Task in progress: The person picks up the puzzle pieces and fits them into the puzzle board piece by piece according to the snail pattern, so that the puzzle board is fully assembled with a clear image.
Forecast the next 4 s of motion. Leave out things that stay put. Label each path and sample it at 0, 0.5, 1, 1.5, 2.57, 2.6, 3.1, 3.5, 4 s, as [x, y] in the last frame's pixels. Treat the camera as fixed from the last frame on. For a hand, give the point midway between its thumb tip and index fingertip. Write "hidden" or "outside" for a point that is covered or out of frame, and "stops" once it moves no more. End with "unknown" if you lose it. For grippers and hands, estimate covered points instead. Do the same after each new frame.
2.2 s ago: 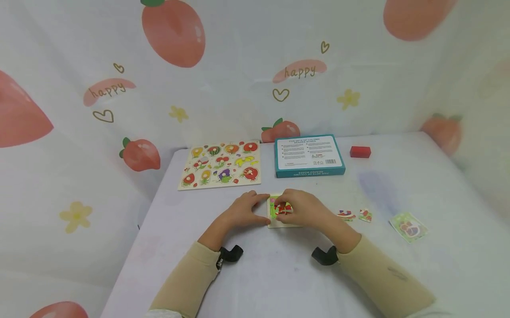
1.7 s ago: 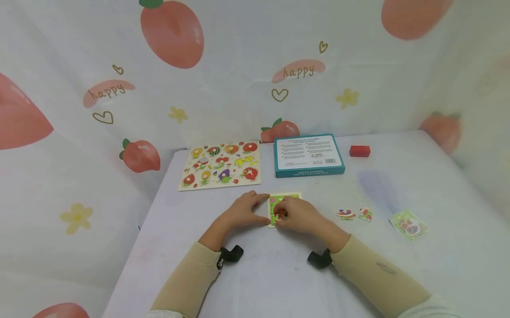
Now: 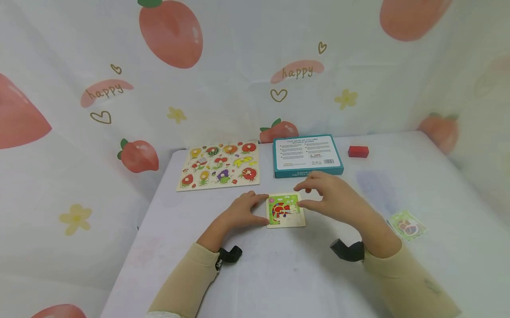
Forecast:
red and purple striped puzzle piece: [344, 214] [344, 214] [344, 214] [344, 214] [342, 207] [342, 206] [345, 188] [340, 185] [318, 190]
right hand: [295, 201] [317, 194] [340, 193] [349, 203] [345, 213] [345, 212] [346, 194] [341, 191] [320, 197]

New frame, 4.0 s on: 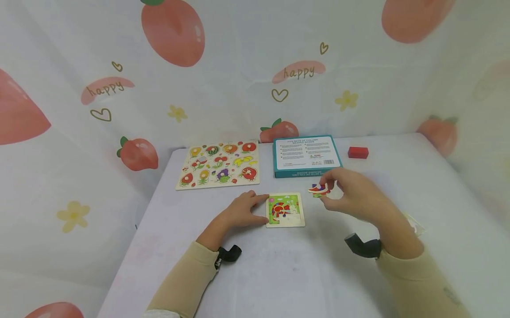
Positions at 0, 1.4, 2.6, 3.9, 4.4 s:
red and purple striped puzzle piece: [319, 190] [285, 217] stops
right hand: [320, 197] [284, 222] [290, 211] [348, 190] [370, 201]

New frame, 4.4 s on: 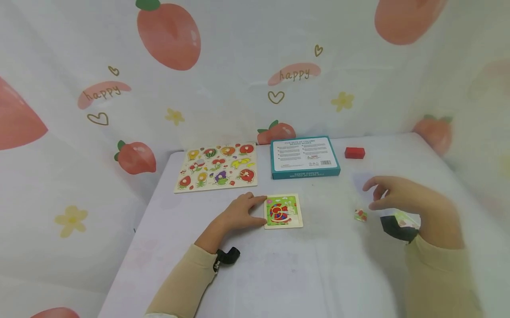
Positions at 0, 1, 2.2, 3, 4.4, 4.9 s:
green and red puzzle piece: [360, 215] [360, 213] [364, 183] [348, 177] [295, 213] [295, 214]
right hand: [366, 201] [363, 217] [367, 190] [353, 185] [295, 219] [292, 220]

